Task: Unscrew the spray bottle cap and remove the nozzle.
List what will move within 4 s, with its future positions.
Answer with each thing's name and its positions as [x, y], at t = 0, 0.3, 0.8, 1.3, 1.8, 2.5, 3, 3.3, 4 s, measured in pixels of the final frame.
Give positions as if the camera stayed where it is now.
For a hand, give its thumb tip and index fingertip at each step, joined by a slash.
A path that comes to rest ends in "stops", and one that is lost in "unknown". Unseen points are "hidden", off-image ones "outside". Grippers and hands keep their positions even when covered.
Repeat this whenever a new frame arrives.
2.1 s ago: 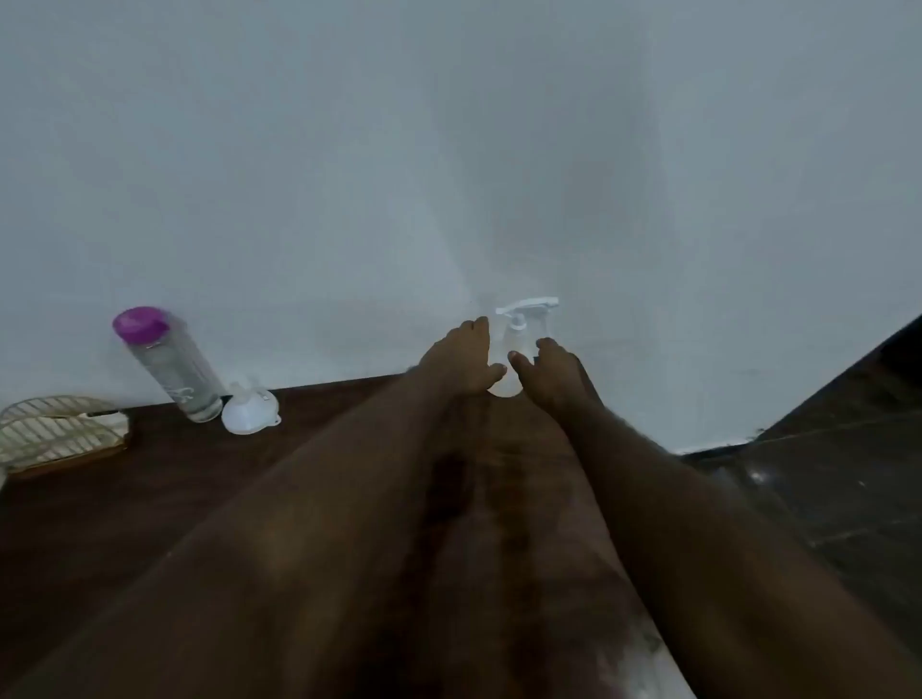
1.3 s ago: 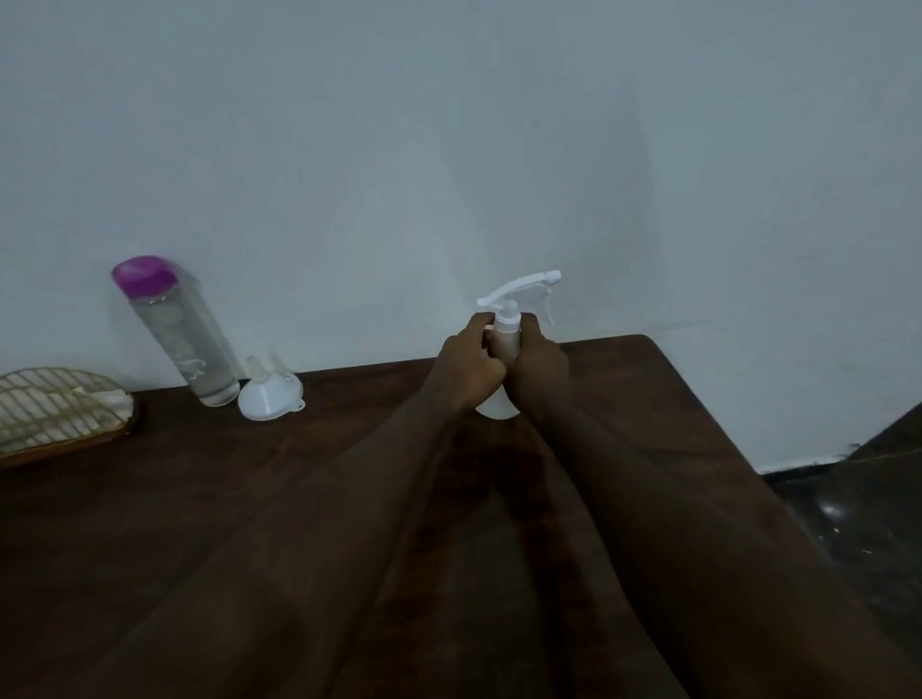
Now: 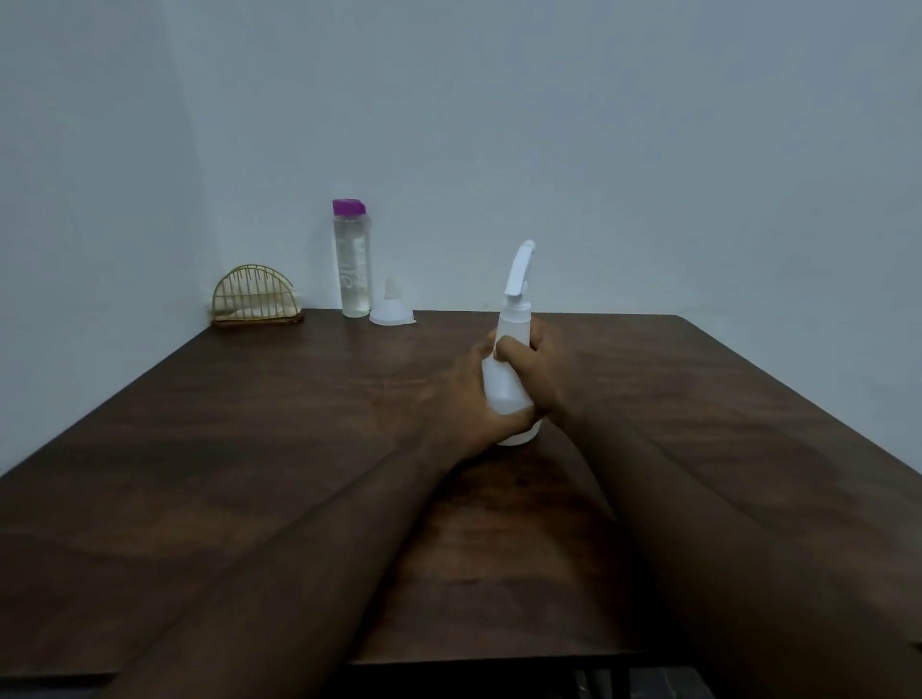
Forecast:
white trigger nozzle with tube: [520, 272] [527, 267] [518, 269] [511, 270] [500, 271] stops
left hand: [541, 410]/[507, 353] [543, 397]/[491, 341] [539, 395]/[485, 345] [536, 362]/[492, 331] [527, 334]/[467, 290] [520, 333]/[474, 300] [516, 337]/[466, 297] [514, 333]/[467, 296] [527, 322]/[464, 293]
right hand: [494, 346]/[494, 347] [505, 295]/[529, 297] [508, 296]/[500, 308] [499, 308]/[507, 304] [493, 309]/[488, 306] [498, 311]/[494, 305] [501, 306]/[502, 301] [504, 310]/[501, 303] [504, 315]/[503, 305]

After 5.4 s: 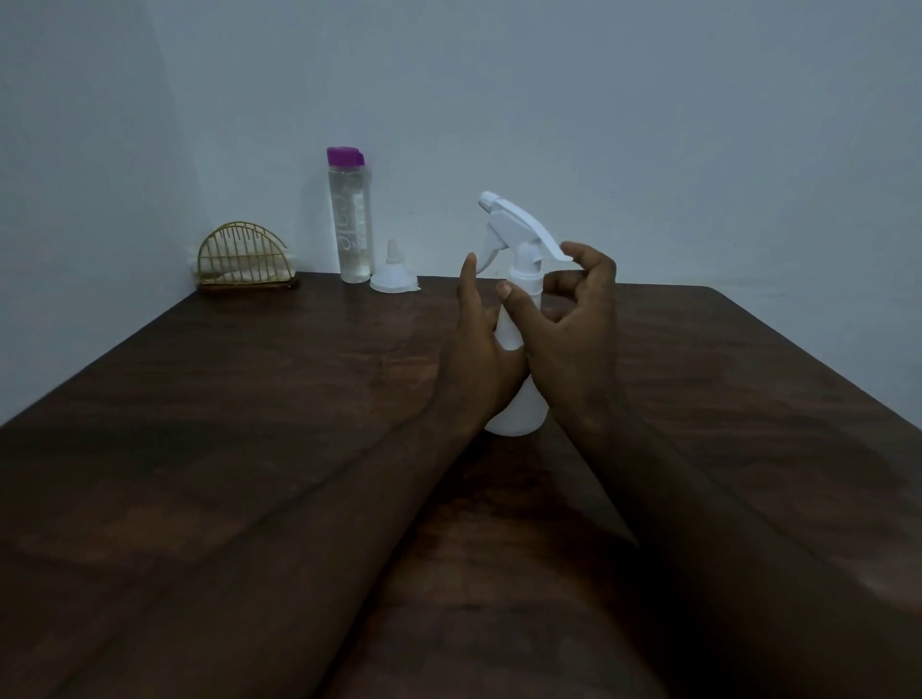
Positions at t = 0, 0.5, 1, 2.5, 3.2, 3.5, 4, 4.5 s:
translucent white spray bottle body: [517, 368] [521, 362] [521, 365] [473, 342] stops
white trigger nozzle with tube: [523, 232] [525, 227] [626, 183] [693, 282] [697, 278] [696, 288] [698, 293] [687, 300]
left hand: [530, 324]/[469, 264] [551, 326]/[472, 257] [552, 334]/[508, 276] [486, 310]/[465, 299] [488, 308]/[464, 291] [490, 310]/[471, 299] [491, 309]/[472, 302] [492, 312]/[468, 294]
right hand: [504, 281]/[560, 244] [538, 272]/[573, 223] [597, 226]/[605, 228] [662, 283]/[647, 280] [667, 276]/[656, 272] [670, 284]/[654, 278] [672, 285]/[659, 281] [668, 287]/[652, 287]

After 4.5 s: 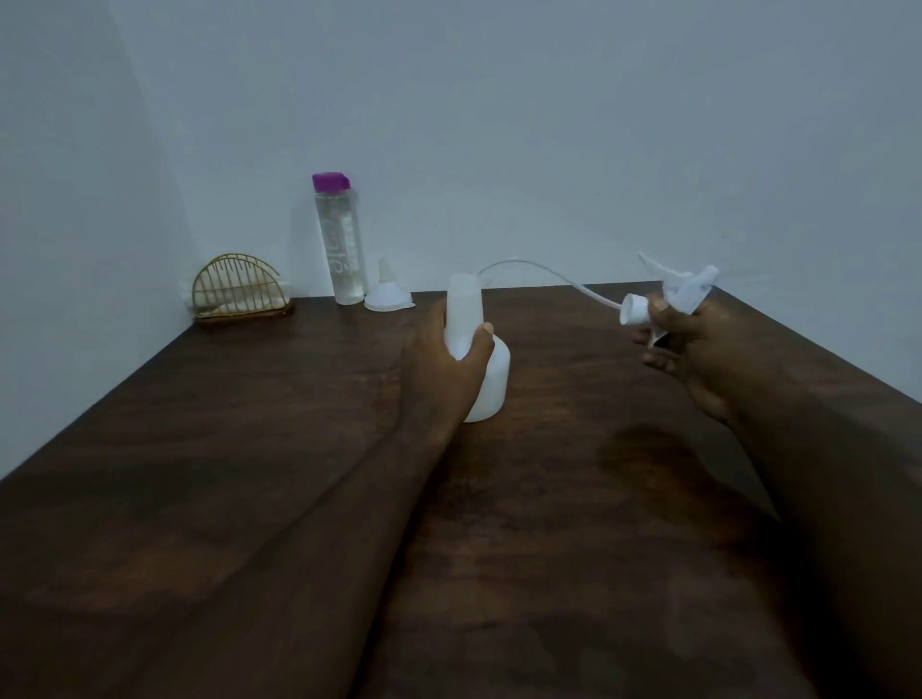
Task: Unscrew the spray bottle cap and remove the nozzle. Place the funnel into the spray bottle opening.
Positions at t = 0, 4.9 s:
translucent white spray bottle body: [473, 355] [482, 420]
white trigger nozzle with tube: [678, 295] [684, 377]
left hand: [486, 323]/[462, 307] [319, 298]/[361, 279]
right hand: [659, 285]/[643, 286] [356, 323]/[399, 291]

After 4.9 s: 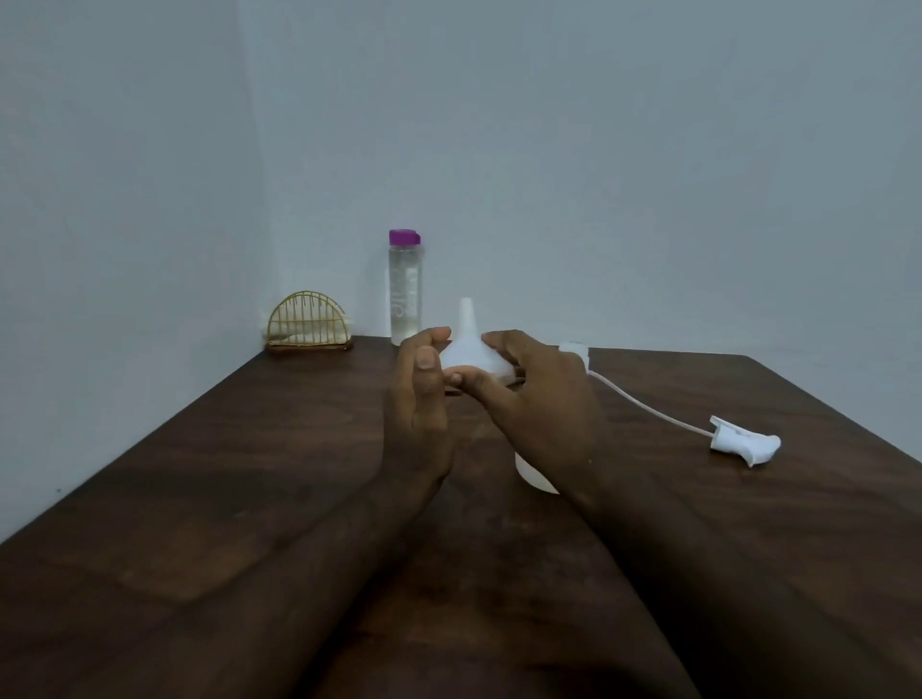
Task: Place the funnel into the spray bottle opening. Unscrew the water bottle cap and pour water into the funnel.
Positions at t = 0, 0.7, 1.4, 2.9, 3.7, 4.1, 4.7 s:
translucent white spray bottle body: [545, 464] [566, 427] [569, 426] [553, 426] [560, 420] stops
white plastic funnel: [473, 355] [599, 295] [582, 293] [543, 312] [541, 316] [570, 312] [570, 312]
left hand: [419, 339]/[447, 326] [571, 436]/[520, 359] [588, 424]/[553, 379] [585, 431]/[533, 408] unknown
right hand: [445, 363]/[475, 339] [638, 292]/[625, 299] [635, 297]/[628, 308] [527, 317]/[543, 309] [513, 318]/[527, 332] [407, 423]/[418, 409] [376, 328]/[406, 317]

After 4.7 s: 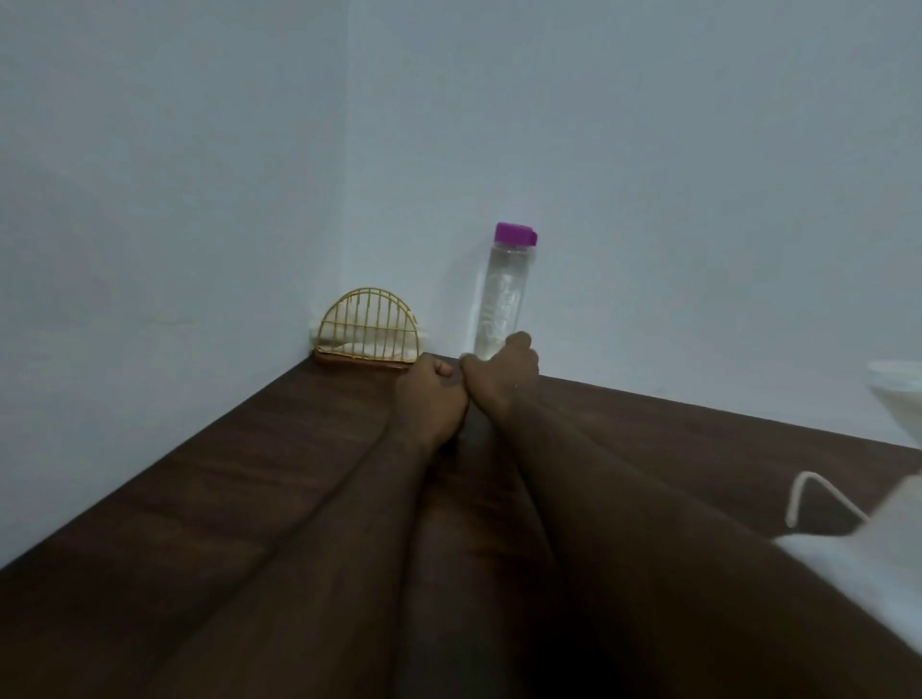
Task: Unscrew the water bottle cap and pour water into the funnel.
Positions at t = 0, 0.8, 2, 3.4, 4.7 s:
clear water bottle: [501, 301] [498, 308] [763, 633] [809, 662] [802, 661]
purple bottle cap: [516, 235] [511, 236] [912, 390] outside [893, 391]
left hand: [460, 369]/[456, 378] [461, 361]/[450, 341] [782, 295]/[689, 352] outside/[904, 347] [793, 189]/[783, 281]
right hand: [467, 354]/[505, 343] [469, 338]/[508, 331] outside/[710, 609] [697, 523]/[723, 456] [731, 519]/[715, 450]

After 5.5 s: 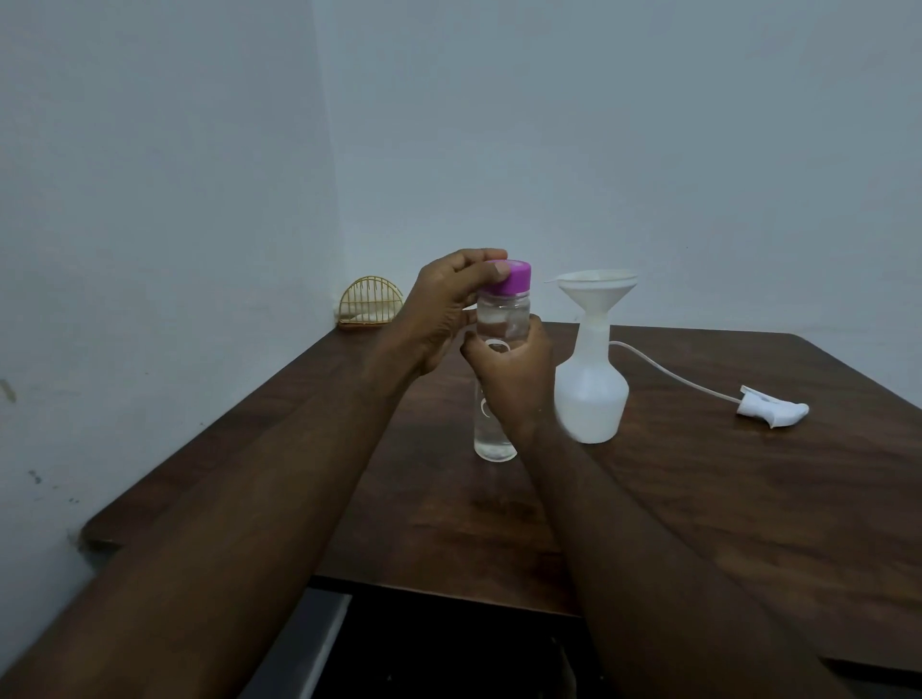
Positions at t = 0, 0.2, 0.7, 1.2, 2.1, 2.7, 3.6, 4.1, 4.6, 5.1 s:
white plastic funnel: [596, 290] [596, 290] [596, 290] [596, 290] [596, 290] [596, 290] [596, 290] [596, 290] [615, 286] [612, 286]
clear water bottle: [498, 372] [499, 371] [498, 369] [500, 371] [498, 364] [499, 364] [611, 384] [679, 371] [722, 347] [740, 326]
purple bottle cap: [507, 277] [502, 276] [501, 269] [506, 271] [423, 358] [449, 408] [449, 408] hidden hidden hidden
left hand: [505, 270]/[506, 261] [529, 276]/[515, 268] [538, 260]/[507, 261] [533, 259]/[503, 252] [409, 334]/[432, 364] [428, 355]/[425, 403] [502, 262]/[510, 298] [550, 256]/[558, 303] [566, 261]/[566, 285] [570, 269]/[570, 282]
right hand: [466, 329]/[488, 322] [464, 329]/[487, 321] [460, 328]/[486, 320] [461, 330]/[487, 319] [468, 335]/[488, 329] [466, 334]/[495, 330] [573, 349]/[604, 330] [640, 332]/[672, 324] [676, 322]/[704, 305] [681, 317]/[710, 288]

